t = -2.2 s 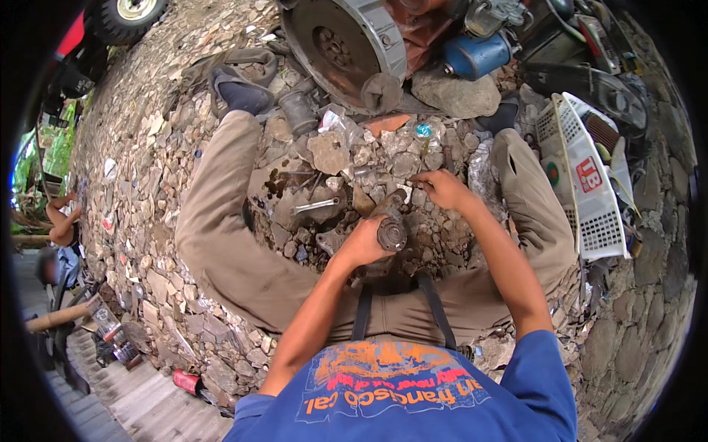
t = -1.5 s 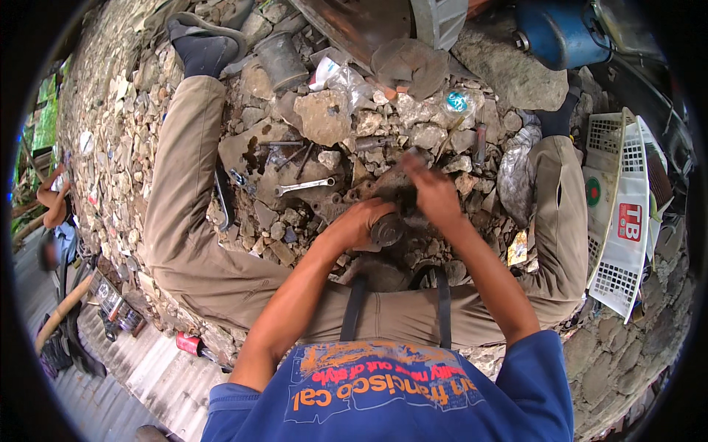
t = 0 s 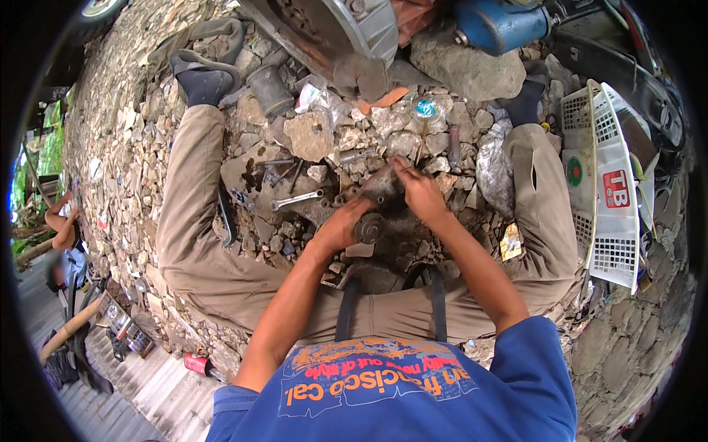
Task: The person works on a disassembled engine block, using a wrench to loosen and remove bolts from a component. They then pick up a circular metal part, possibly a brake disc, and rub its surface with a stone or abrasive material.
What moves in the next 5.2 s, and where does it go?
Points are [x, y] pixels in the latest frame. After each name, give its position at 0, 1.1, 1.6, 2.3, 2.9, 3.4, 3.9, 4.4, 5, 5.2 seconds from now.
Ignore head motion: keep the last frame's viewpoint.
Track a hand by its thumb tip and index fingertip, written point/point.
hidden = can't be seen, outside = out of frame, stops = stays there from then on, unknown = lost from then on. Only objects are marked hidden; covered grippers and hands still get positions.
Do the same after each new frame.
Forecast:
rusty metal water pump housing: [375, 200] [368, 203] [366, 203] [355, 197] [348, 196] stops
small piece of sandpaper: [397, 162] [400, 159] [400, 156] [414, 165] [409, 163] [404, 162] hidden hidden [402, 162] hidden
left hand: [370, 233]/[374, 204] [348, 227]/[351, 178] [331, 209]/[319, 200] [331, 197]/[316, 200] [294, 182]/[313, 177] [294, 182]/[317, 192] stops
right hand: [408, 182]/[394, 157] [389, 182]/[385, 172] [398, 167]/[394, 159] [412, 168]/[411, 164] [389, 192]/[380, 179] [403, 179]/[399, 167] [401, 180]/[395, 164] [401, 189]/[391, 171] [406, 184]/[401, 170] [393, 187]/[387, 172]

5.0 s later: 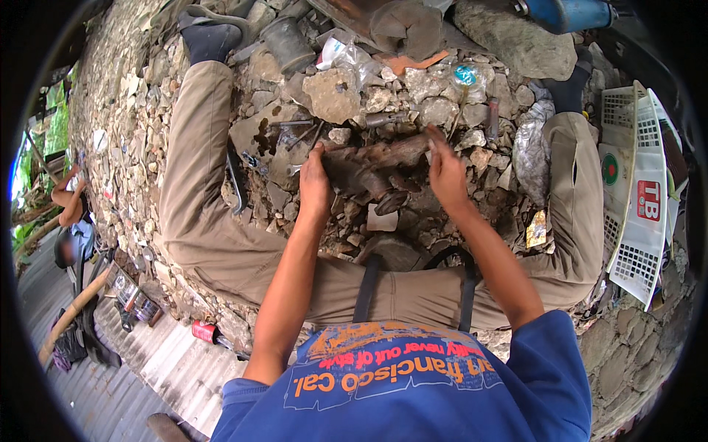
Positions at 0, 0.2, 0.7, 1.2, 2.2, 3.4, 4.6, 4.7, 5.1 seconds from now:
small piece of sandpaper: [433, 131] hidden hidden hidden hidden [439, 127] [435, 131] [395, 149] [397, 148]
right hand: [435, 155]/[431, 140] [422, 159]/[416, 142] [411, 164]/[404, 149] [426, 155]/[419, 136] [431, 156]/[426, 144] [439, 145]/[437, 128] [432, 148]/[428, 135] [409, 162]/[403, 145] [427, 150]/[422, 139]

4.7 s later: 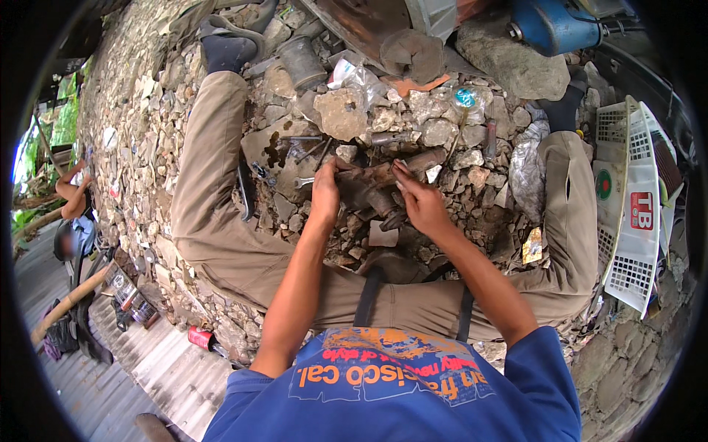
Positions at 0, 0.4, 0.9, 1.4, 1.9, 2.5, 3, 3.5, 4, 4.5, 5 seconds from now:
rusty metal water pump housing: [378, 181] [379, 182] [376, 183] [397, 193] [396, 191] [400, 186] [379, 179] [380, 175] [376, 172] [380, 168] [379, 167]
small piece of sandpaper: [399, 166] [402, 165] [405, 164] [428, 161] [448, 159] [442, 151] [482, 142] [456, 160] [440, 173] [440, 153] [418, 129]
left hand: [329, 163]/[350, 168] [328, 162]/[347, 165] [327, 165]/[342, 174] [374, 205]/[364, 207] [371, 201]/[363, 205] [372, 192]/[364, 200] [346, 160]/[342, 167] [335, 158]/[318, 167] [319, 160]/[314, 158] [337, 167]/[338, 172] [337, 167]/[345, 176]
right hand: [412, 178]/[408, 163] [429, 168]/[425, 157] [409, 181]/[401, 167] [429, 193]/[421, 178] [452, 182]/[447, 164] [442, 171]/[437, 158] [480, 143]/[476, 138] [442, 160]/[451, 152] [433, 181]/[435, 164] [450, 149]/[447, 149] [413, 134]/[421, 127]

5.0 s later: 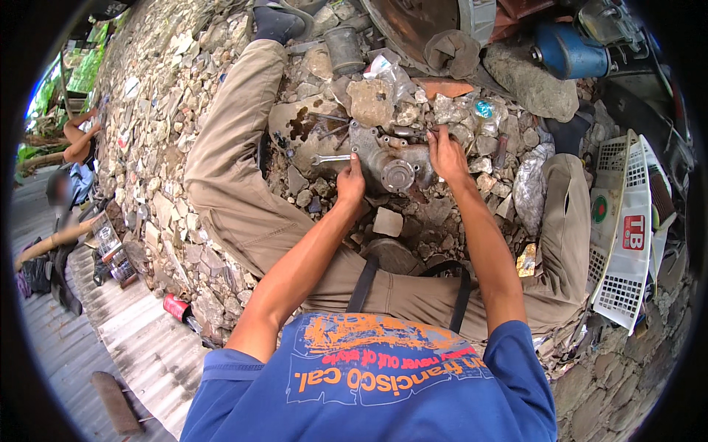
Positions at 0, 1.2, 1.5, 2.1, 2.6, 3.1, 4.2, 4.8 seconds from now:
rusty metal water pump housing: [394, 160] [415, 161] [415, 160] [423, 152] [433, 154] [423, 150] [433, 165] [440, 158]
small piece of sandpaper: [436, 131] hidden hidden hidden [489, 186] [485, 179] [491, 168] [464, 174]
left hand: [355, 152]/[359, 165] [376, 144]/[378, 142] [372, 148]/[372, 145] [380, 151]/[371, 144] [397, 152]/[388, 143] [374, 141]/[381, 139] [407, 150]/[406, 166] [418, 140]/[414, 150]
right hand: [431, 135]/[439, 131] [438, 195]/[426, 200] [443, 192]/[432, 196] [491, 176]/[482, 175] [489, 178]/[486, 180] [484, 174]/[484, 175] [482, 178]/[484, 169] [461, 200]/[464, 181]

